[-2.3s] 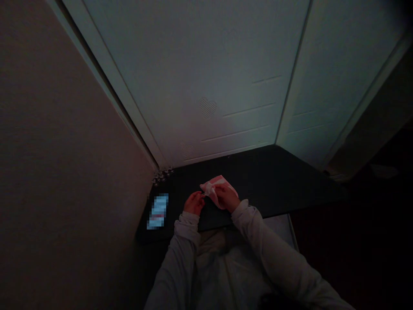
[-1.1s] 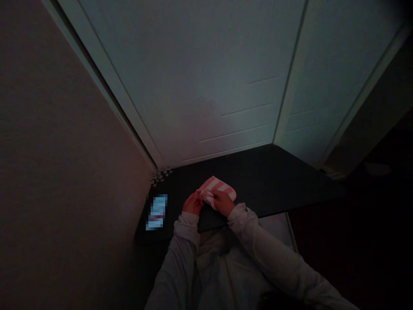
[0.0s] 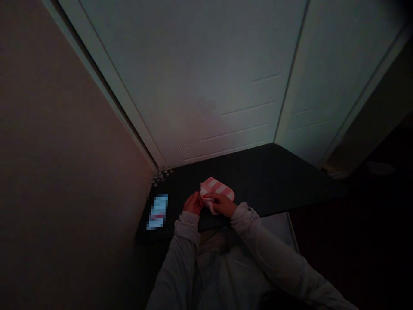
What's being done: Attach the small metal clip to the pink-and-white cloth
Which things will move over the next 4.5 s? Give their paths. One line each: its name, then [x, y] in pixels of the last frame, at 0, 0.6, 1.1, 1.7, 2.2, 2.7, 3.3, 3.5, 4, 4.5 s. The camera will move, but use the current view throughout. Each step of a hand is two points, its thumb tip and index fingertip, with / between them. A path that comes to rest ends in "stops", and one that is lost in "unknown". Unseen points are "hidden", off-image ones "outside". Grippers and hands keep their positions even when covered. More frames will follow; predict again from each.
right hand: [213, 205]/[203, 197] [213, 200]/[206, 197] [213, 200]/[209, 197] [212, 204]/[202, 197] [212, 205]/[203, 198] [211, 200]/[206, 197] [214, 200]/[210, 200] [214, 201]/[209, 200] [209, 203]/[207, 194] [211, 200]/[211, 198]

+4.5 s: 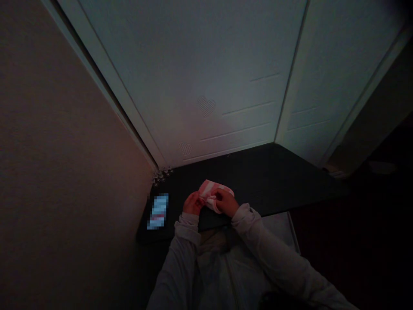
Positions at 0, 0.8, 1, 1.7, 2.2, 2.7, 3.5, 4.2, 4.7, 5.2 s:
left hand: [198, 194]/[198, 193] [199, 194]/[200, 193] [199, 194]/[199, 193] [200, 195]/[200, 193] [200, 195]/[200, 193] [197, 192]/[202, 194] [200, 195]/[201, 194] [203, 200]/[201, 198] [202, 195]/[202, 194] [203, 195]/[203, 193]

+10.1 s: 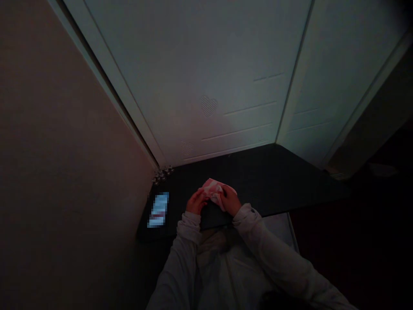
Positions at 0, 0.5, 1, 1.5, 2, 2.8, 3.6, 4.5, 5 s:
right hand: [220, 193]/[216, 192] [220, 193]/[216, 190] [220, 192]/[218, 189] [224, 188]/[223, 187] [221, 188]/[223, 185] [217, 192]/[215, 189] [218, 191]/[218, 195] stops

